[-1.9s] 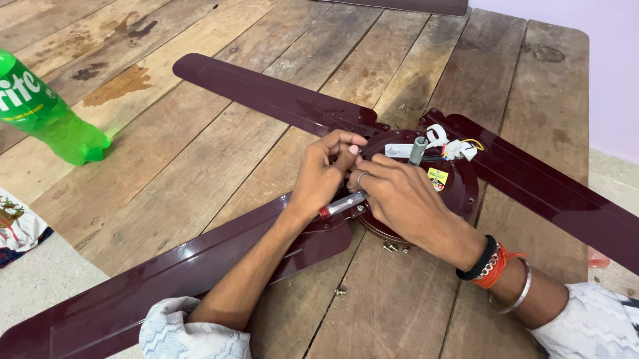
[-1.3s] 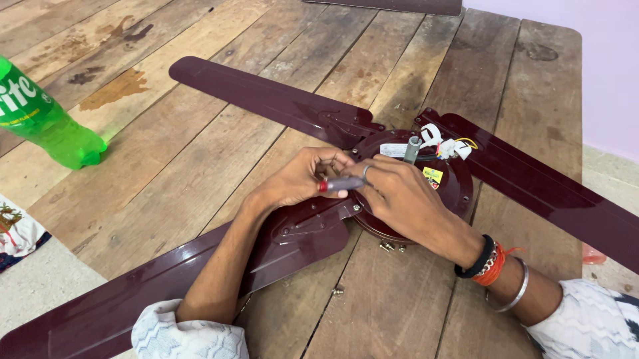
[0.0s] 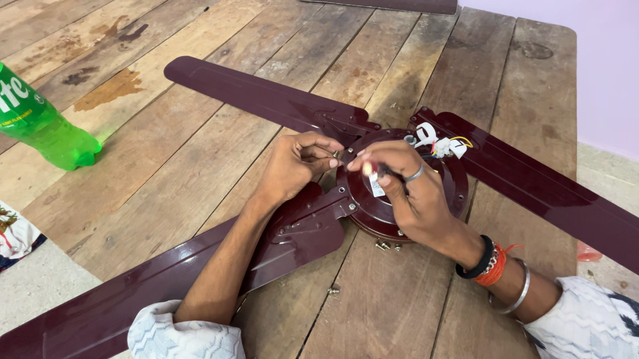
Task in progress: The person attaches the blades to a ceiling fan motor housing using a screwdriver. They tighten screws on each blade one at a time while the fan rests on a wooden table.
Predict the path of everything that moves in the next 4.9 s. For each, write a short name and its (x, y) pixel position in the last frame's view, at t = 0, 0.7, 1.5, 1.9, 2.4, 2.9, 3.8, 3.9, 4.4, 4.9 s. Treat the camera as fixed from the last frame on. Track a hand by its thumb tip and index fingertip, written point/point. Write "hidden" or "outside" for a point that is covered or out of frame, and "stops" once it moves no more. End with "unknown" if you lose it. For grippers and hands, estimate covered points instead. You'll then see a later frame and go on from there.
clear screwdriver with red cap: (377, 172) (375, 165) (363, 165) (350, 154) (345, 144) (347, 146) (346, 149) (346, 150) (346, 149) (352, 147)
small silver screw: (338, 159) (342, 186) (346, 188) (346, 188) (346, 189) (346, 189) stops
left hand: (336, 162)/(339, 149) (343, 182)/(346, 181) (344, 190)/(345, 184) (343, 192)/(345, 183) (343, 192)/(345, 179) (343, 191)/(348, 177) (340, 189)/(346, 182) stops
right hand: (378, 175)/(371, 163) (370, 169)/(372, 157) (362, 174)/(356, 151) (357, 165)/(353, 106) (345, 162)/(347, 102) (343, 163)/(348, 106) (342, 167)/(345, 107) (343, 168)/(345, 110) (345, 166)/(345, 109) (343, 164)/(359, 113)

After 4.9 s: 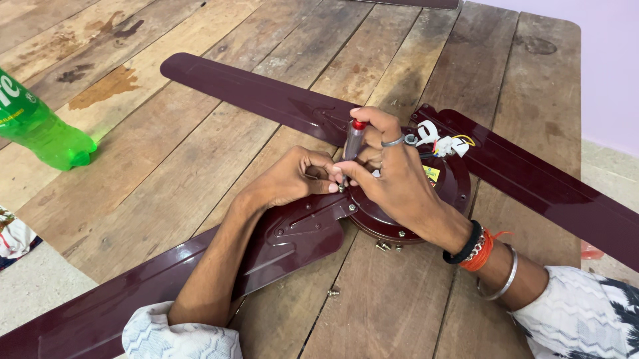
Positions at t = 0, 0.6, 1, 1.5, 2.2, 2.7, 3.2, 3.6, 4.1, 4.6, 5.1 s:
left hand: (337, 191)/(342, 184) (339, 190)/(346, 180) (343, 193)/(342, 187) (340, 187)/(346, 183) (342, 193)/(348, 183) (342, 191)/(339, 188) (343, 194)/(347, 184) (342, 184)/(345, 186) (343, 185)/(348, 186) (337, 157)/(345, 154) (353, 151)/(345, 138)
right hand: (342, 164)/(359, 112) (346, 167)/(342, 112) (338, 169)/(357, 113) (339, 168)/(332, 138) (339, 170)/(333, 146) (333, 173)/(340, 160) (339, 173)/(336, 158) (340, 171)/(340, 150) (343, 167)/(340, 137) (341, 166)/(345, 152) (344, 166)/(339, 147)

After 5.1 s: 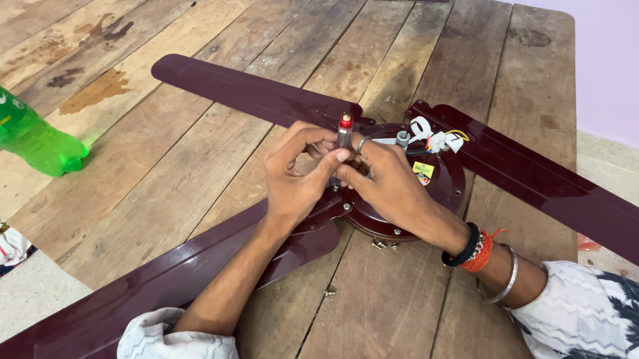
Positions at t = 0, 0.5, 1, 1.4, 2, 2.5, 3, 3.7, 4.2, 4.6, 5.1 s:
clear screwdriver with red cap: (342, 143) (340, 144) (340, 143) (330, 143) (324, 145) (328, 151) (330, 154) (332, 153) (330, 144) (334, 147) (335, 148)
left hand: (345, 151)/(337, 137) (339, 147)/(337, 137) (341, 148)/(338, 138) (339, 149)/(333, 141) (344, 152)/(327, 120) (323, 156)/(325, 159) (336, 191)/(340, 180) (334, 189)/(330, 183) (334, 194)/(331, 187) (335, 192)/(335, 182) (330, 188)/(335, 177)
right hand: (337, 166)/(332, 147) (339, 173)/(334, 155) (339, 174)/(333, 148) (338, 176)/(335, 161) (336, 175)/(342, 167) (329, 177)/(339, 166) (330, 178)/(339, 169) stops

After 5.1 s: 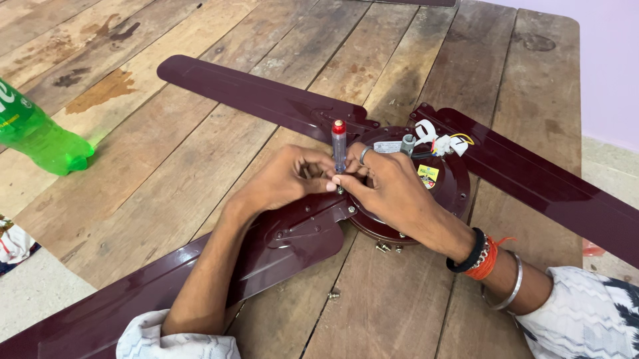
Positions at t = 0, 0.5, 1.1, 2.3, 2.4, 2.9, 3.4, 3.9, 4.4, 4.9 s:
left hand: (334, 189)/(339, 178) (350, 154)/(345, 127) (346, 149)/(335, 109) (332, 144)/(332, 118) (346, 150)/(329, 121) (338, 150)/(339, 124) (342, 148)/(343, 120) (342, 144)/(339, 119) (336, 142)/(335, 122) (344, 144)/(337, 120)

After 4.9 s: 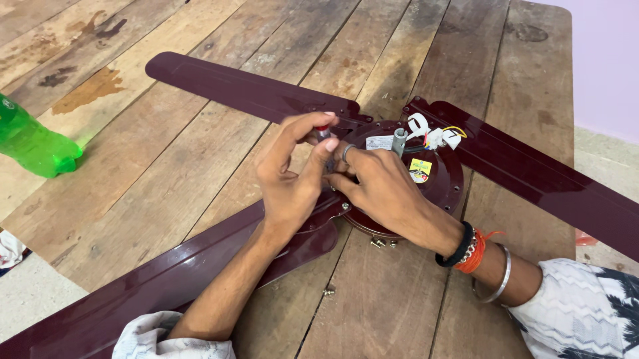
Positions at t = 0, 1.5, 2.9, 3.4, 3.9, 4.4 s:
left hand: (335, 139)/(328, 115) (334, 140)/(329, 118) (348, 148)/(332, 118) (329, 142)/(336, 114) (338, 155)/(331, 115) (350, 158)/(335, 119)
right hand: (333, 179)/(339, 166) (334, 175)/(330, 145) (335, 178)/(340, 171) (338, 178)/(337, 170) (337, 192)/(341, 185) (341, 195)/(344, 183)

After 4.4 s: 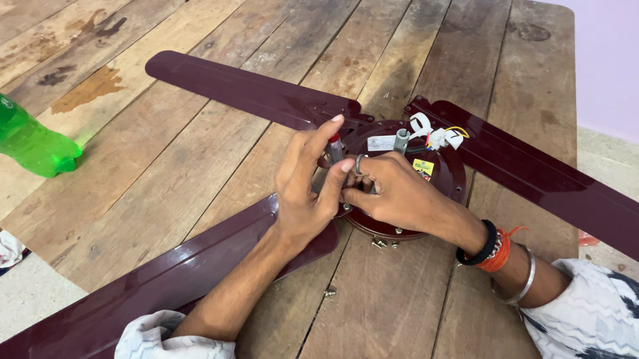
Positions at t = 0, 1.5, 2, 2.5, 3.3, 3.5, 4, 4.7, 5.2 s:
left hand: (351, 159)/(336, 119) (336, 159)/(336, 131) (338, 159)/(333, 121) (336, 159)/(336, 126) (331, 157)/(329, 118) (340, 161)/(330, 118) (356, 166)/(337, 123) (334, 155)/(327, 118) (347, 158)/(330, 121)

